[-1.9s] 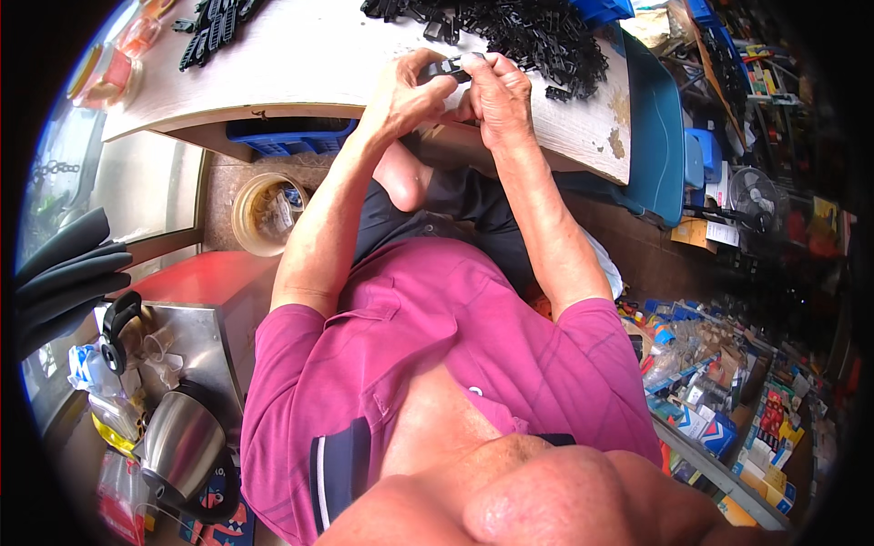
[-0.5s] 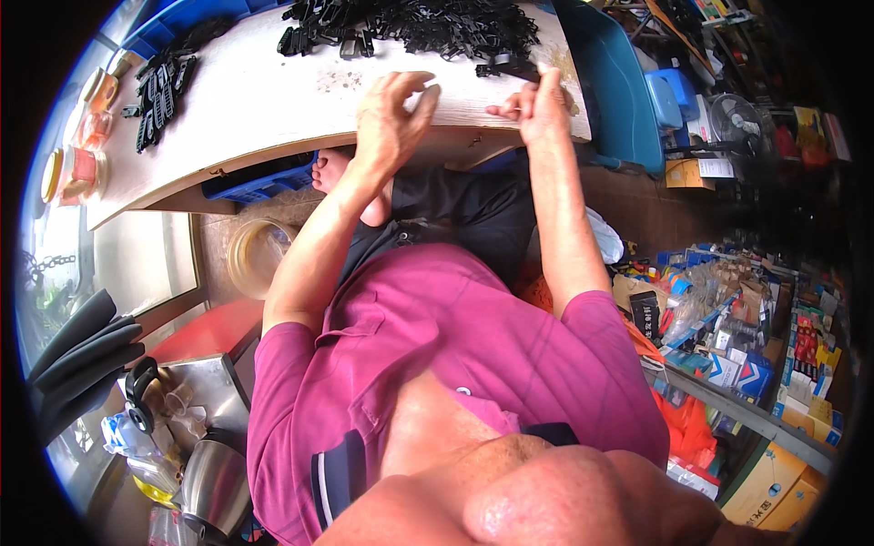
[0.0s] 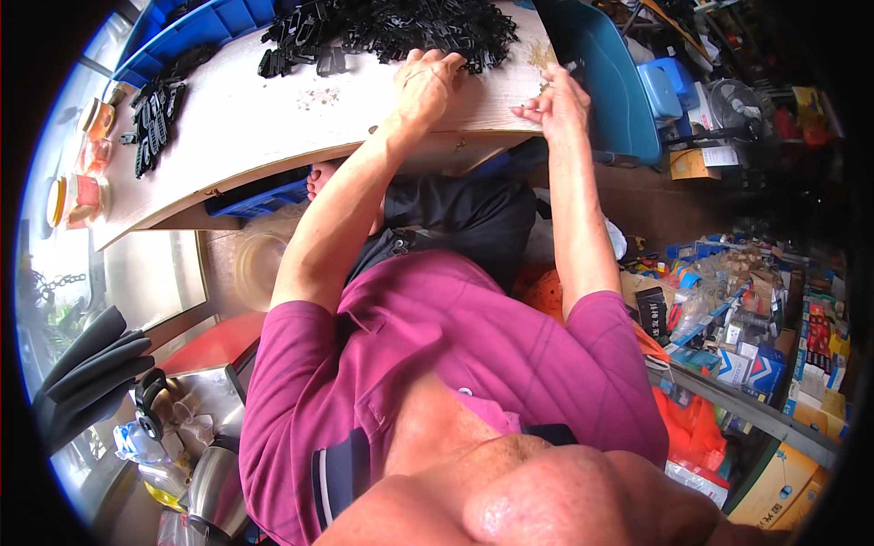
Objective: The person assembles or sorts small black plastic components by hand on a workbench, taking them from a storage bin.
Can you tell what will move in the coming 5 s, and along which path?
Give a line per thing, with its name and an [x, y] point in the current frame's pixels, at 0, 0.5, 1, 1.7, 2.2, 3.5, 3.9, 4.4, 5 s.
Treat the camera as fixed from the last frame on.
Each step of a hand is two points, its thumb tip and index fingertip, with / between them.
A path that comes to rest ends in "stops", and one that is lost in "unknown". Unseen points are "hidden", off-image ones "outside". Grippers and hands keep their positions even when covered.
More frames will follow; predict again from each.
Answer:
small black forked clip: hidden [465, 72] [456, 76] [438, 82] [437, 81] [372, 113] [370, 141] [378, 127] [376, 126]
left hand: [462, 75]/[458, 66] [454, 70]/[452, 61] [447, 69]/[442, 67] [203, 95]/[193, 82] [291, 101]/[283, 83] [370, 115]/[366, 98] [365, 136]/[369, 129] [218, 106]/[215, 96] [197, 113]/[190, 105]
right hand: [551, 67]/[541, 75] [474, 65]/[476, 63] [459, 65]/[459, 72] [452, 72]/[454, 82] [451, 75]/[452, 83] [383, 104]/[383, 100] [377, 124]/[382, 131] [389, 111]/[394, 123] [386, 110]/[390, 119]

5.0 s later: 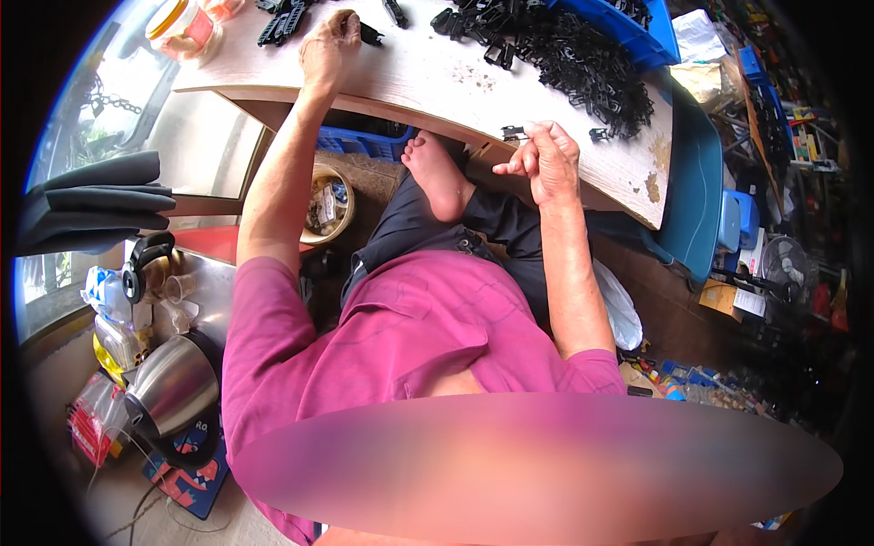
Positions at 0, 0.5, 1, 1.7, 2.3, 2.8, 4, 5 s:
long black plastic housing: [366, 33] [383, 44] [473, 83] [514, 108] [515, 109] [502, 105] [466, 71] [480, 66]
small black forked clip: [515, 132] [516, 130] [538, 108] [528, 108] [527, 110] hidden hidden hidden
small black forked clip: hidden hidden hidden hidden hidden hidden [498, 58] [506, 75]
left hand: [354, 21]/[350, 10] [366, 48]/[374, 30] [472, 93]/[469, 79] [503, 119]/[511, 99] [504, 120]/[512, 102] [504, 98]/[504, 96] [473, 81]/[471, 69] [486, 73]/[483, 63]
right hand: [531, 125]/[529, 134] [534, 122]/[532, 131] [557, 106]/[553, 113] [538, 100]/[540, 108] [536, 104]/[540, 112] [520, 91]/[526, 104] [508, 59]/[515, 67] [495, 77]/[501, 81]

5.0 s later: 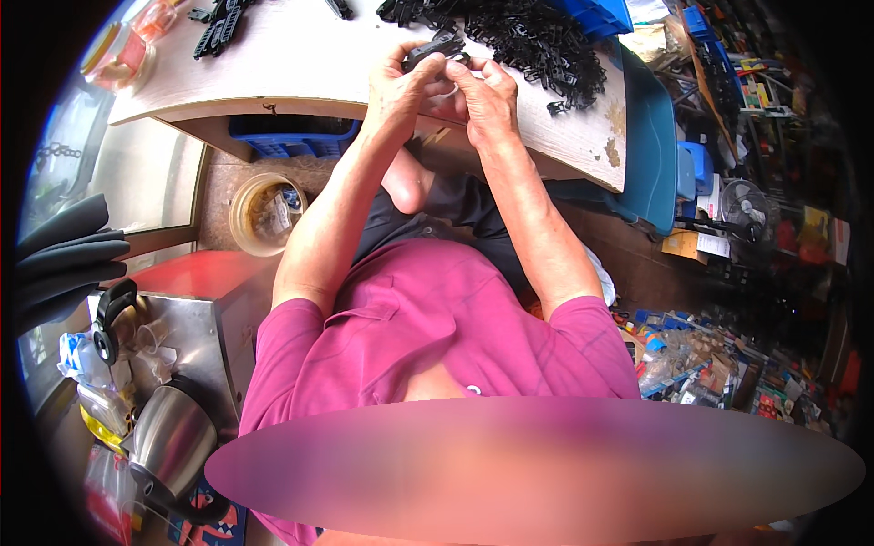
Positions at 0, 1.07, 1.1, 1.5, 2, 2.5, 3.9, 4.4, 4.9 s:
long black plastic housing: [432, 52] [444, 59] [446, 60] [444, 58] [439, 62] [453, 82] [576, 118] [644, 158] hidden
small black forked clip: [459, 59] [470, 66] [471, 67] [472, 71] [481, 69] [468, 73] hidden hidden hidden
left hand: [438, 58]/[433, 48] [454, 67]/[446, 52] [454, 67]/[446, 52] [452, 68]/[445, 53] [439, 73]/[439, 58] [449, 95]/[448, 77] [536, 111]/[535, 96] [536, 99]/[539, 96] [548, 87]/[538, 102]
right hand: [448, 62]/[454, 64] [472, 66]/[459, 77] [472, 68]/[458, 78] [467, 67]/[466, 80] [501, 63]/[487, 72] [487, 67]/[478, 79] [600, 123]/[587, 142] [607, 127]/[601, 133] [558, 108]/[551, 107]

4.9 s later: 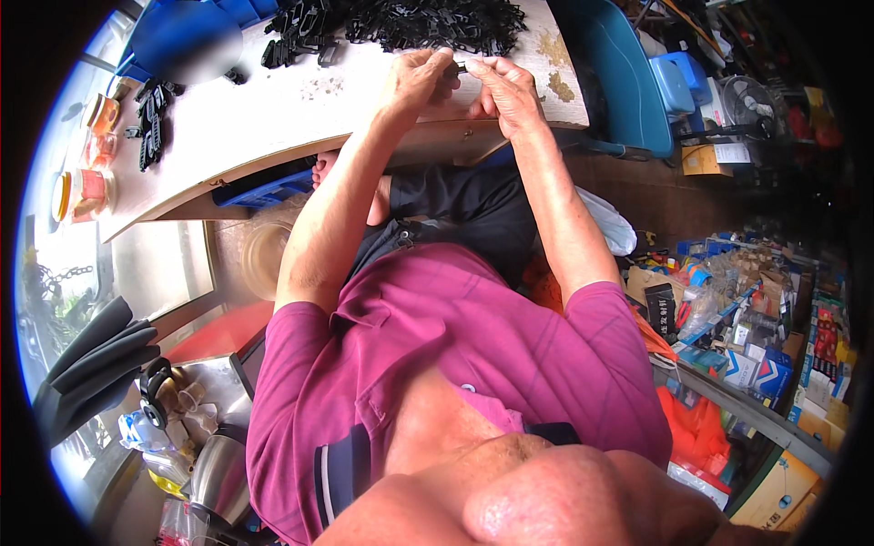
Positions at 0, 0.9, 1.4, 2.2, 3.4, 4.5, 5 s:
long black plastic housing: [234, 75] [234, 75] [234, 75] [234, 75] [390, 89] [379, 98] [299, 102]
small black forked clip: [456, 68] [455, 71] [442, 85] [428, 93] [410, 75] hidden hidden
left hand: [451, 50]/[453, 69] [338, 85]/[342, 66] [428, 88]/[440, 78] [342, 77]/[345, 56] [391, 101]/[389, 86] [376, 91]/[379, 91] [312, 100]/[304, 88]
right hand: [471, 66]/[468, 68] [471, 63]/[474, 79] [457, 72]/[452, 84] [440, 80]/[439, 91] [426, 63]/[428, 72] [392, 80]/[400, 81] [332, 48]/[348, 54]

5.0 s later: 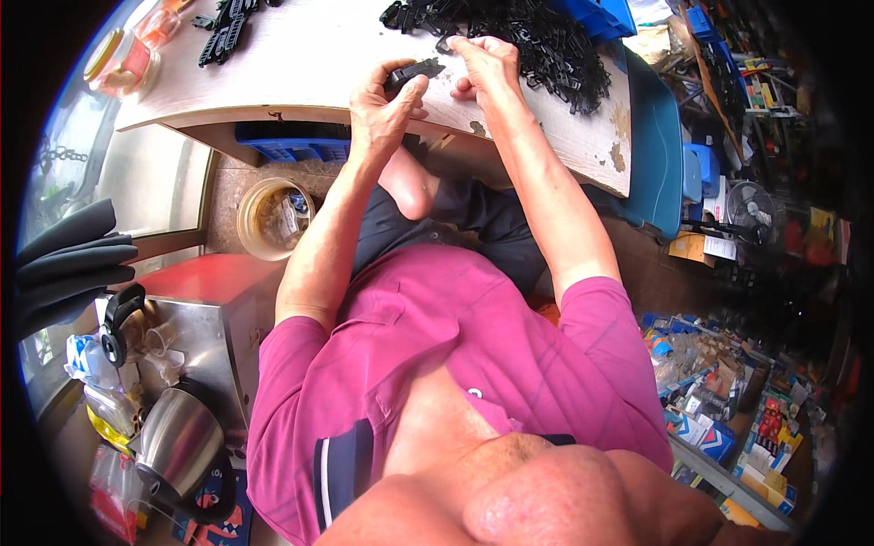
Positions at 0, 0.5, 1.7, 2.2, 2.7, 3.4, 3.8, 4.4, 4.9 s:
long black plastic housing: [412, 74] [405, 69] [429, 74] [446, 90] [446, 92] [452, 95] [490, 110] hidden hidden
small black forked clip: [445, 45] [436, 37] [461, 85] [460, 79] [459, 82] hidden hidden hidden hidden
left hand: [426, 78]/[417, 62] [416, 75]/[408, 61] [436, 83]/[429, 64] [443, 100]/[445, 83] [447, 102]/[446, 84] [442, 86]/[441, 90] [476, 95]/[479, 100] [524, 157]/[536, 136] [439, 148]/[446, 136]
right hand: [451, 38]/[461, 51] [451, 43]/[455, 53] [473, 78]/[469, 85] [473, 73]/[470, 81] [471, 78]/[468, 89] [471, 81]/[457, 104] [507, 97]/[486, 111] [652, 156]/[636, 156] [608, 141]/[601, 146]

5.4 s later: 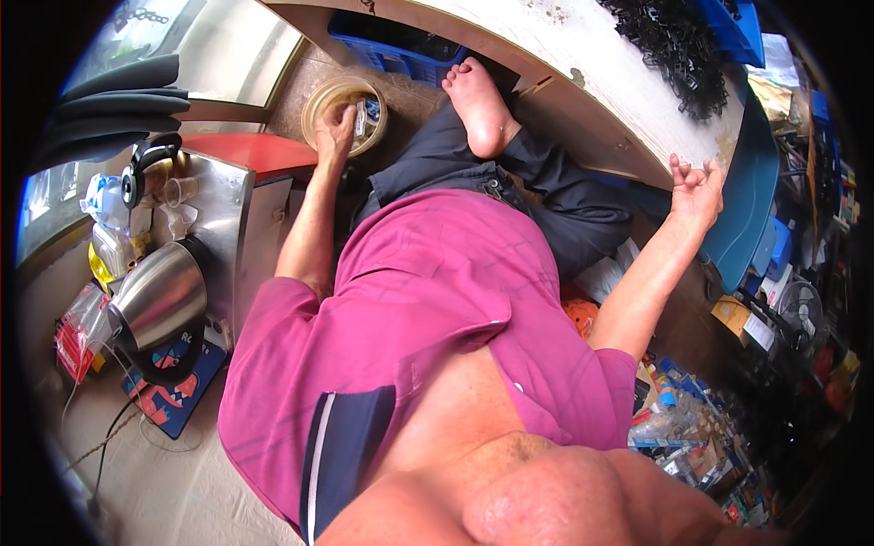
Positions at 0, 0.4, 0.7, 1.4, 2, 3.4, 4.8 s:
small black forked clip: hidden hidden hidden [672, 100] [675, 112] [620, 86] [620, 79]
left hand: [354, 107]/[348, 103] [381, 117]/[381, 111] [383, 124]/[382, 119] [416, 114]/[415, 107] [530, 86]/[537, 82] outside outside
right hand: [709, 160]/[701, 164] [703, 157]/[698, 163] [695, 134]/[694, 146] [678, 100]/[680, 109] [681, 114]/[677, 117] [638, 88]/[634, 96] [637, 80]/[630, 85]

